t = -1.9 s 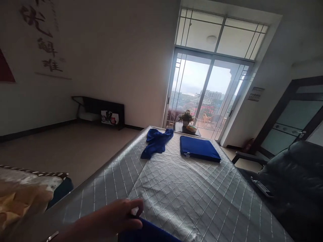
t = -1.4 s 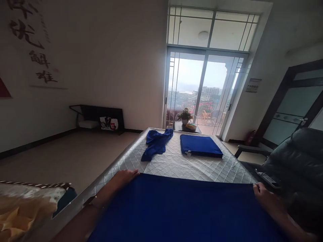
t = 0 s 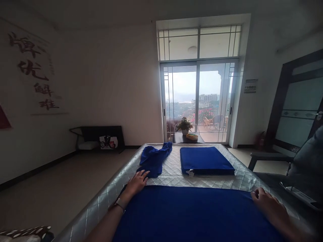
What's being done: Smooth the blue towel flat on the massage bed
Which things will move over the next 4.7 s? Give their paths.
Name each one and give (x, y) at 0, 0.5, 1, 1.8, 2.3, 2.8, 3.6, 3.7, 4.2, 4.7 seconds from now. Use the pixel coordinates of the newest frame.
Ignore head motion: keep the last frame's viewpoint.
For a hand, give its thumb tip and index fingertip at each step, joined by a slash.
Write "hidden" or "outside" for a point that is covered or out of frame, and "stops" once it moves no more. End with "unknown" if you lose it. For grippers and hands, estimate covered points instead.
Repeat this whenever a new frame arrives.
blue towel: (196, 216) (191, 213) (194, 220) (191, 217) (192, 220) (186, 235) stops
left hand: (147, 178)/(149, 172) (135, 170)/(138, 165) (140, 185)/(144, 182) (130, 187)/(134, 181) (130, 189)/(135, 182) (181, 201)/(181, 192) (162, 195)/(163, 185) unknown
right hand: (253, 191)/(255, 193) (255, 191)/(255, 195) (254, 191)/(253, 195) (250, 189)/(249, 190) (253, 190)/(251, 189) (212, 203)/(209, 193) (217, 203)/(214, 190) unknown

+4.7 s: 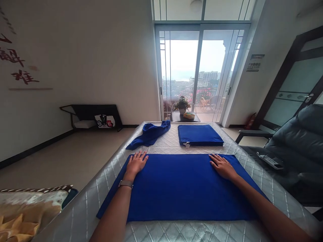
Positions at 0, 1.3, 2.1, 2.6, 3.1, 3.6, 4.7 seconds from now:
left hand: (147, 156)/(146, 151) (183, 165)/(182, 158) (159, 161)/(156, 155) (141, 160)/(138, 155) stops
right hand: (210, 162)/(209, 155) (184, 163)/(182, 156) (188, 162)/(188, 155) (204, 162)/(205, 155) (226, 160)/(227, 155) unknown

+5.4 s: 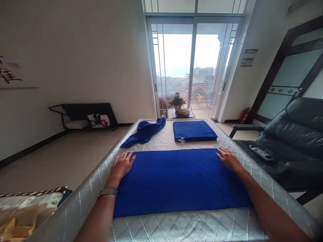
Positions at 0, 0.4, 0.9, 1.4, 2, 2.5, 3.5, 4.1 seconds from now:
left hand: (135, 157)/(131, 152) (144, 155)/(145, 153) (175, 154)/(176, 155) (176, 157)/(176, 152) (161, 158)/(161, 151) (134, 158)/(134, 152) (127, 156)/(125, 151) (178, 175)/(178, 164)
right hand: (217, 154)/(216, 148) (209, 155)/(207, 150) (180, 156)/(177, 152) (177, 158)/(176, 152) (189, 156)/(191, 150) (217, 154)/(219, 149) (221, 152)/(221, 148) (174, 172)/(175, 161)

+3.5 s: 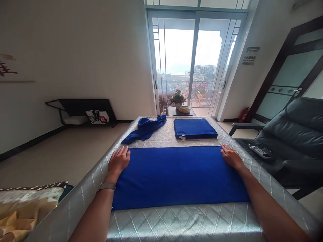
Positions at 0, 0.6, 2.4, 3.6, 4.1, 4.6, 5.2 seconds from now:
left hand: (129, 152)/(127, 147) (179, 171)/(180, 160) unknown
right hand: (221, 150)/(221, 145) (176, 168)/(176, 158) (224, 174)/(219, 162) (191, 178)/(191, 165) (241, 182)/(238, 170) (240, 182)/(238, 170) (187, 176)/(188, 164)

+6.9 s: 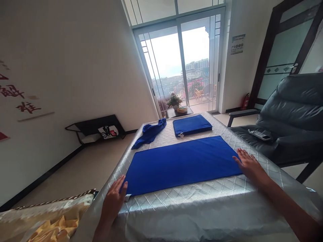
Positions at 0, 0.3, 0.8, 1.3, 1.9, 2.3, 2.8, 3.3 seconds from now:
left hand: (127, 184)/(127, 175) (154, 172)/(156, 166) (183, 160)/(179, 153) (179, 159)/(172, 154) (145, 166)/(138, 162) (137, 168)/(130, 164) (135, 169)/(130, 165) (139, 164)/(133, 160)
right hand: (233, 159)/(235, 150) (210, 158)/(211, 148) (179, 162)/(178, 153) (178, 160)/(180, 152) (217, 152)/(219, 145) (222, 151)/(224, 145) (224, 152)/(224, 146) (218, 149)/(218, 142)

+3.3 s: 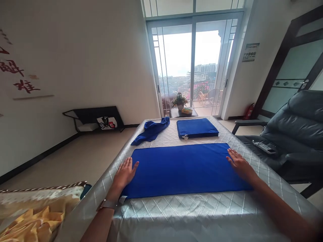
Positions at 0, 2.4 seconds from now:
right hand: (226, 158)/(225, 150) (232, 156)/(234, 149)

